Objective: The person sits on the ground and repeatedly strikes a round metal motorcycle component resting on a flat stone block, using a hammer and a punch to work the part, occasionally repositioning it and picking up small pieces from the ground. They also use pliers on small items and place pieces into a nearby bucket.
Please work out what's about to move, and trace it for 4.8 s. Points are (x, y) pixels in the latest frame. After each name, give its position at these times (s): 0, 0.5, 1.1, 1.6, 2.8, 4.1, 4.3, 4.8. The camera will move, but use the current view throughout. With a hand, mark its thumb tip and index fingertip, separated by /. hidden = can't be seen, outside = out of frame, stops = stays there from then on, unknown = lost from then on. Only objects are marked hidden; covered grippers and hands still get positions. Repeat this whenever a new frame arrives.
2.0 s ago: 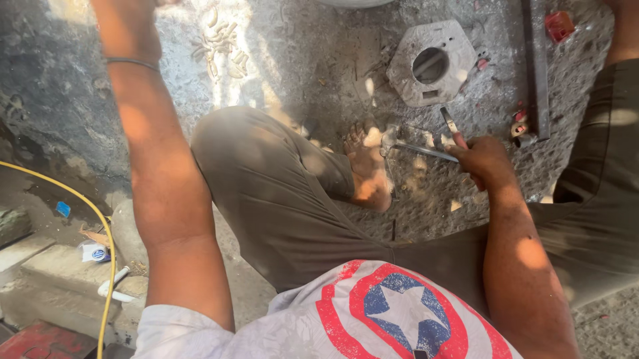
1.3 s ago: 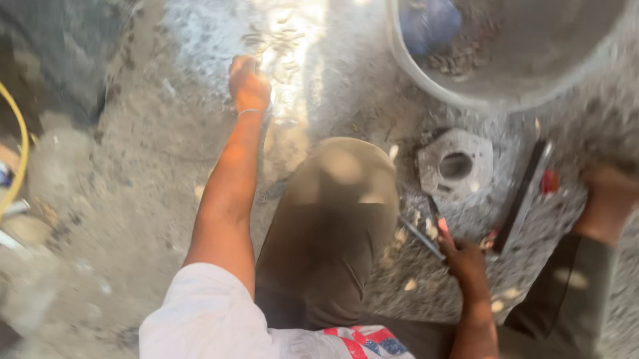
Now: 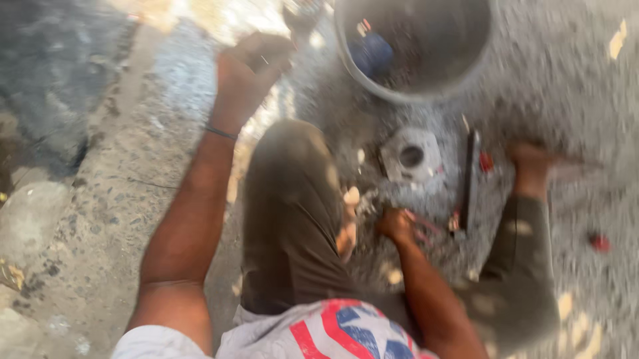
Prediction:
ball-peen hammer: (384, 211) (439, 208) (432, 184) (413, 180) (421, 183) (406, 180) (418, 179) (422, 179)
handful of small curved metal pieces: (264, 60) (402, 125) (393, 147) (388, 141) (395, 152) (388, 156) stops
left hand: (290, 62)/(293, 52) (399, 143)/(405, 133) (383, 156)/(394, 152) (379, 143)/(384, 136) (385, 158)/(388, 157) (383, 161)/(387, 156) (380, 162)/(385, 156) (377, 161)/(382, 156)
right hand: (376, 215)/(380, 208) (421, 214)/(422, 228) (421, 194)/(416, 205) (405, 191)/(402, 202) (410, 190)/(407, 202) (399, 188)/(397, 198) (408, 186)/(405, 196) (411, 185)/(407, 194)

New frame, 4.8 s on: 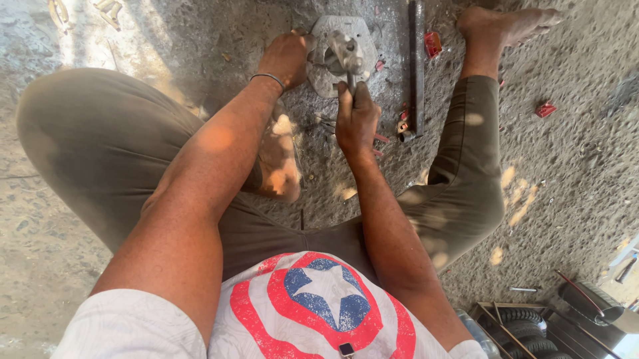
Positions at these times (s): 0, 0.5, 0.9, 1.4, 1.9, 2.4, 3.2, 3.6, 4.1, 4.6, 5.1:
ball-peen hammer: (350, 80) (346, 82) (340, 88) (317, 125) (329, 130) stops
handful of small curved metal pieces: (309, 50) (309, 49) (309, 48) (319, 64) (330, 82) (301, 31) (307, 38) (311, 43) (318, 48) (339, 59) (349, 55)
left hand: (298, 62)/(303, 54) (298, 67)/(304, 55) (303, 61)/(307, 51) (316, 62)/(305, 51) (331, 85)/(333, 75) (311, 38)/(307, 23) (313, 50)/(310, 34) (318, 48)/(314, 38) (319, 57)/(317, 49) (342, 61)/(338, 63) (348, 55)/(349, 55)
right hand: (341, 88)/(339, 100) (338, 91)/(337, 103) (331, 100)/(335, 116) (317, 120)/(327, 121) (347, 82)/(345, 85) (352, 72)/(358, 71) (344, 77)/(352, 78) (338, 77)/(345, 79) (342, 79)/(348, 81) (341, 68)/(350, 71) (376, 107)/(383, 107)

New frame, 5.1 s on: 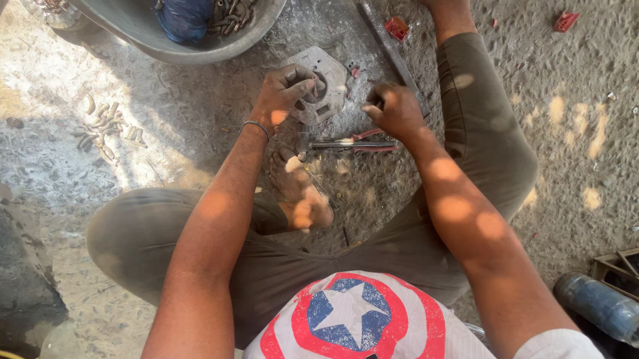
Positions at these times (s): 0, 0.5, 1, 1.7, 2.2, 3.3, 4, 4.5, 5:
red-handled pliers: (361, 142) (360, 133) (360, 130) (405, 113) (363, 110) (356, 107) (341, 120) stops
handful of small curved metal pieces: (313, 82) (302, 75) (303, 74) (311, 96) (317, 96) (307, 86) (305, 84) (308, 89) (313, 99)
left hand: (312, 82)/(315, 82) (316, 75)/(309, 66) (295, 93)/(300, 65) (313, 103)/(309, 72) (315, 101)/(312, 56) (299, 86)/(302, 79) (297, 82)/(300, 76) (305, 87)/(305, 81) (316, 104)/(315, 94)
right hand: (366, 109)/(373, 107) (351, 134)/(363, 123) (355, 129)/(377, 127) (392, 132)/(401, 142) (363, 131)/(376, 137) (354, 126)/(366, 126) (339, 138)/(355, 146) (340, 141)/(355, 145) (344, 139)/(358, 139)

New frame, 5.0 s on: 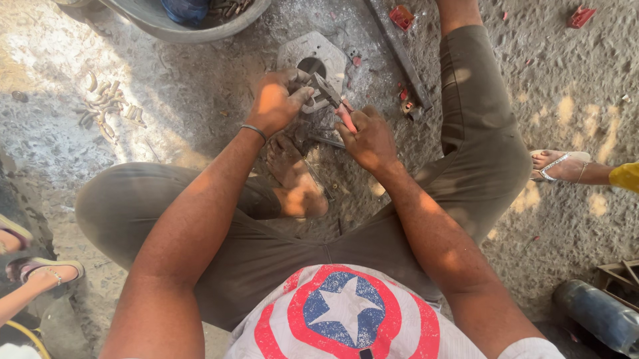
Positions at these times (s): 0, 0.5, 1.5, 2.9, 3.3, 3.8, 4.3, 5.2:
handful of small curved metal pieces: (308, 85) (299, 81) (296, 72) (285, 83) (270, 75) (299, 87) (298, 79) (296, 77)
left hand: (310, 90)/(310, 80) (302, 86)/(303, 77) (295, 73)/(296, 71) (292, 95)/(284, 91) (276, 85)/(274, 85) (298, 91)/(297, 87) (300, 82)/(293, 79) (300, 79)/(293, 78)

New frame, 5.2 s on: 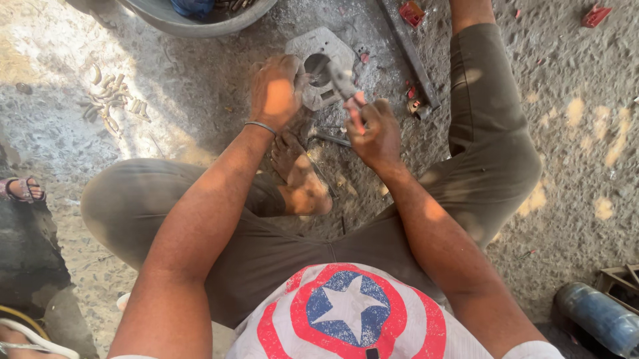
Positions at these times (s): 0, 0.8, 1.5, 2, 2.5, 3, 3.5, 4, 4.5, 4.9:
handful of small curved metal pieces: (304, 74) (306, 75) (308, 75) (308, 73) (307, 77) (305, 73) (310, 72) (308, 80) (295, 63) (290, 62)
left hand: (308, 76)/(300, 75) (311, 78)/(302, 78) (315, 76)/(305, 73) (311, 79)/(301, 75) (310, 79)/(301, 75) (310, 78)/(303, 75) (313, 76)/(306, 72) (310, 84)/(309, 72) (303, 69)/(301, 64) (290, 58)/(293, 62)
right hand: (349, 119)/(363, 120) (351, 123)/(355, 111) (346, 118)/(353, 114) (348, 117)/(361, 117) (345, 122)/(350, 111) (344, 121)/(356, 113) (347, 119)/(359, 116) (344, 126)/(357, 123) stops

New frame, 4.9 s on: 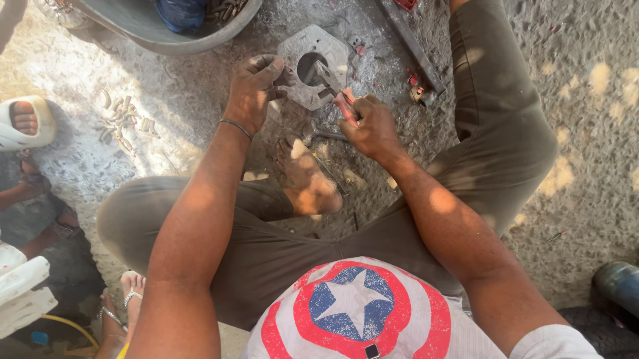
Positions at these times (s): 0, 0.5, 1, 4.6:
handful of small curved metal pieces: (280, 64) (297, 71) (279, 61) hidden
left hand: (279, 60)/(283, 64) (288, 67)/(288, 67) (289, 76)/(288, 67) unknown
right hand: (344, 122)/(360, 120) (340, 122)/(358, 123) (342, 122)/(360, 120) (388, 133)/(395, 127)

